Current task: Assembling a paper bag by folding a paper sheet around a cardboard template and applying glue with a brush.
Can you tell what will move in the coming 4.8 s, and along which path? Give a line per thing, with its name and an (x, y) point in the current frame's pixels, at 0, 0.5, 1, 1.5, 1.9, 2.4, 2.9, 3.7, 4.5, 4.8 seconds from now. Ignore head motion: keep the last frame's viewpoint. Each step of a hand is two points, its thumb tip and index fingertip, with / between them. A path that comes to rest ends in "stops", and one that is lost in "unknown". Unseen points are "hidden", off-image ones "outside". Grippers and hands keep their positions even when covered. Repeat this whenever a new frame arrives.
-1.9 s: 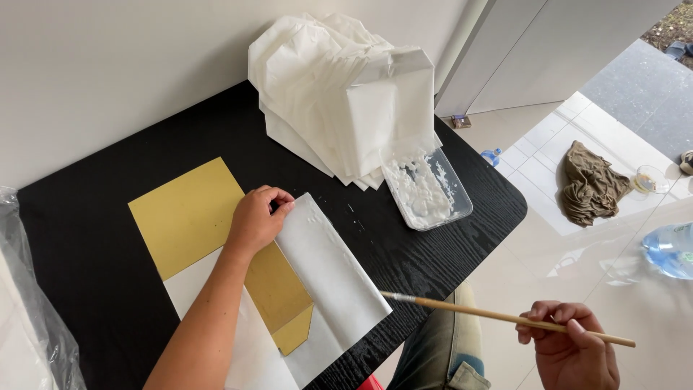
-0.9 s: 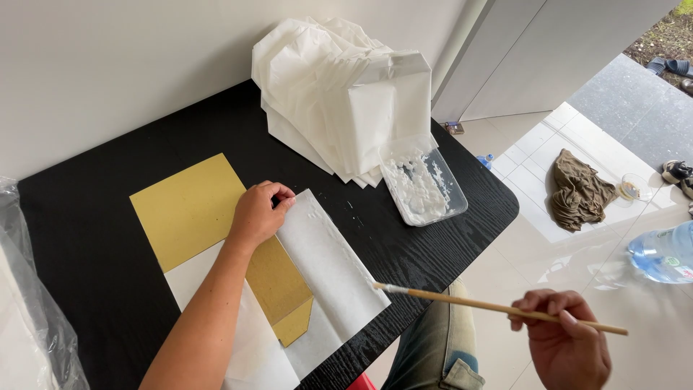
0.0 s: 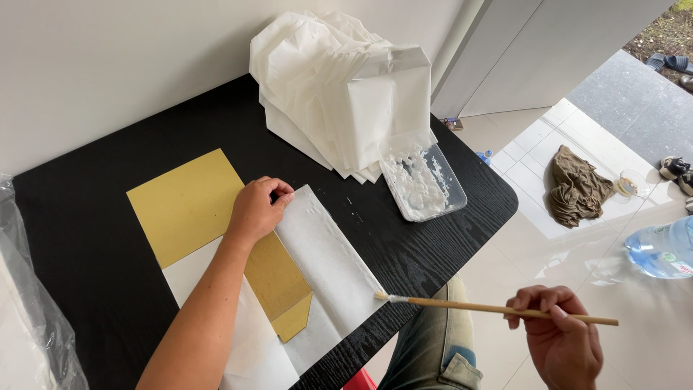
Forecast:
wooden glue brush: (497, 309) (496, 306) (494, 301) (500, 311) (506, 309) (446, 249) (481, 292) (428, 229) (497, 316) (514, 317)
right hand: (553, 313)/(544, 314) (553, 311)/(545, 314) (555, 306)/(545, 308) (560, 316)/(552, 316) (573, 319)/(562, 318) (497, 257)/(488, 258) (532, 298)/(524, 297) (472, 232)/(463, 235) (547, 324)/(536, 324) (575, 326)/(563, 328)

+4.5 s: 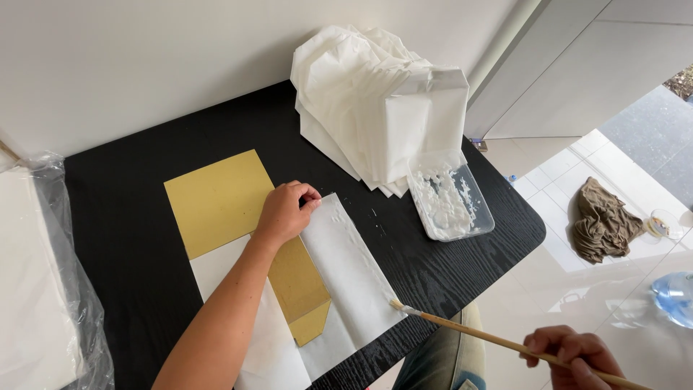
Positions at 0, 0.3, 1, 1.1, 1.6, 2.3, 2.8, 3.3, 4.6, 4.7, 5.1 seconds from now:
wooden glue brush: (520, 348) (539, 351) (414, 231) (416, 238) (480, 314) (436, 248) (401, 237) stops
right hand: (573, 362)/(562, 361) (605, 369)/(591, 369) (450, 237)/(436, 243) (450, 242)/(437, 251) (509, 324)/(506, 329) (472, 260)/(452, 263) (435, 244)/(418, 252) (432, 238)/(417, 247) stops

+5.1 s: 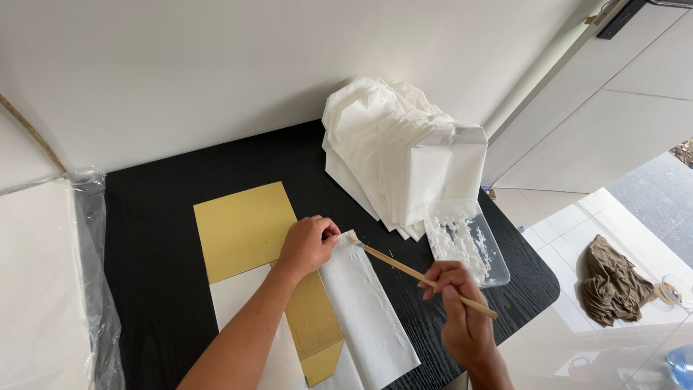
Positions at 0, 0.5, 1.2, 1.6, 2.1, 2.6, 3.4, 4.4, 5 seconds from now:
wooden glue brush: (423, 277) (487, 356) (593, 370) (507, 302) (500, 297) stops
white paper sheet: (328, 324) (327, 323) (328, 330) (330, 328) (332, 324) (324, 327) (323, 326) (301, 334) (299, 327)
left hand: (336, 237)/(337, 237) (336, 235)/(337, 237) (337, 236)/(340, 232) (336, 232)/(336, 239) (336, 229)/(335, 238) (342, 210)/(342, 214) (274, 343)/(247, 300) (302, 344)/(251, 288) (273, 321)/(262, 289)
right hand: (448, 284)/(435, 292) (516, 372)/(505, 384) outside (520, 329)/(511, 311) (467, 370)/(446, 365) (449, 298)/(387, 294) (401, 245)/(365, 259) (310, 292)/(294, 277) (284, 296)/(279, 265)

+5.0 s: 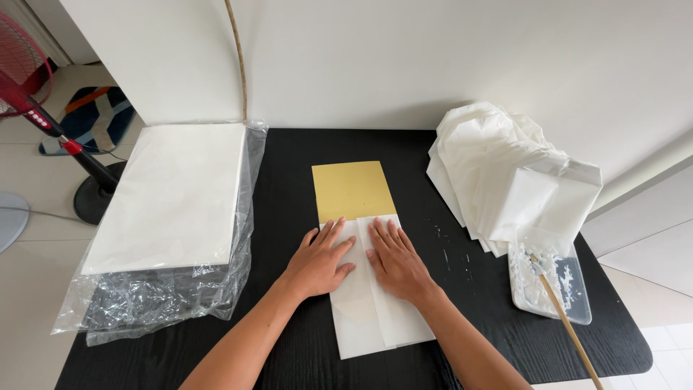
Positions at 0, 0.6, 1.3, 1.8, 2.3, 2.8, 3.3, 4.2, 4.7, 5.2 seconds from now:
white paper sheet: (371, 282) (370, 281) (364, 284) (370, 303) (370, 313) (370, 306) (363, 299) (339, 273) (350, 285) (353, 287)
yellow cardboard template: (360, 218) (359, 217) (358, 220) (369, 237) (369, 237) (367, 234) (363, 223) (363, 207) (354, 219) (349, 215)
left hand: (355, 266)/(352, 243) (375, 302)/(368, 263) outside/(376, 339) outside/(361, 339) (361, 303)/(347, 269) (378, 298)/(354, 255) (376, 299)/(353, 254) (347, 332)/(332, 287) (354, 378)/(341, 311) (317, 345)/(322, 294)
right hand: (369, 252)/(369, 229) (378, 230)/(372, 213) (366, 308)/(363, 273) (374, 382)/(394, 326) (421, 263)/(425, 247) (391, 205)/(404, 222) (399, 196)/(403, 209) (407, 200)/(404, 199) (371, 333)/(378, 290) (391, 327)/(382, 292)

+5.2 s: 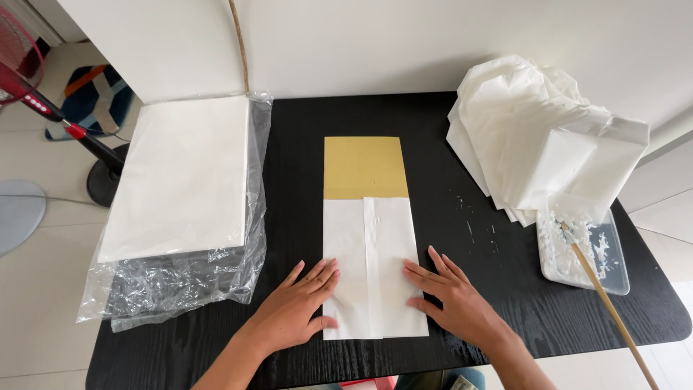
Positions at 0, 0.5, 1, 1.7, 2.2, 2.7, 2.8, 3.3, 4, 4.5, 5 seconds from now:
white paper sheet: (371, 264) (371, 268) (373, 260) (369, 254) (370, 253) (367, 251) (367, 251) (369, 251) (369, 244) (372, 235) (374, 225)
yellow cardboard template: (366, 192) (369, 192) (369, 192) (369, 192) (369, 192) (369, 192) (369, 192) (369, 192) (369, 192) (369, 192) (375, 173)
left hand: (337, 324)/(340, 272) (362, 357)/(351, 283) (362, 326)/(358, 287) (360, 292)/(360, 277) (349, 301)/(356, 283) (341, 287)/(346, 258) (341, 288)/(346, 264) (354, 274)/(365, 255) (364, 235)/(356, 240) (367, 217)/(359, 229) (356, 225)/(363, 213)
right hand: (413, 304)/(402, 268) (394, 344)/(393, 291) (388, 332)/(388, 294) (397, 283)/(385, 267) (410, 294)/(387, 275) (409, 286)/(386, 269) (407, 287)/(385, 273) (403, 263)/(388, 247) (383, 241)/(383, 241) (381, 219)/(383, 223) (383, 211)/(389, 210)

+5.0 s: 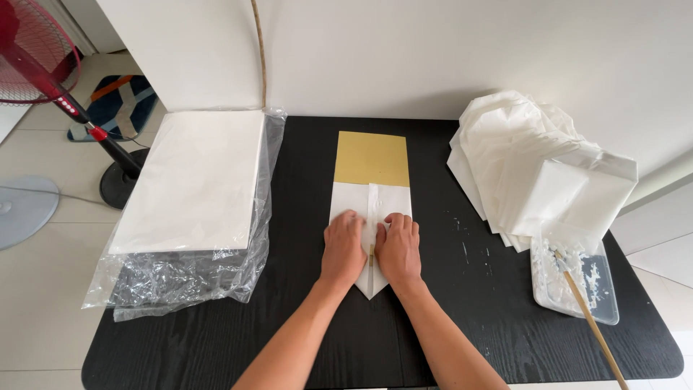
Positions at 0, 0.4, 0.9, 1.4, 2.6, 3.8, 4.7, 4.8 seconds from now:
white paper sheet: (371, 238) (370, 237) (370, 236) (369, 238) (369, 248) (366, 272) stops
yellow cardboard template: (371, 180) (371, 163) stops
left hand: (354, 237)/(362, 226) (368, 255)/(372, 236) (367, 256)/(370, 231) (372, 253)/(369, 229) (375, 316)/(367, 258) (357, 295)/(363, 269) (356, 301)/(369, 274) (358, 300)/(369, 275)
right hand: (381, 226)/(387, 225) (379, 230)/(379, 226) (384, 238)/(375, 227) (379, 239)/(380, 224) (371, 304)/(384, 259) (367, 286)/(361, 255) (385, 264)/(380, 228) (393, 262)/(391, 228)

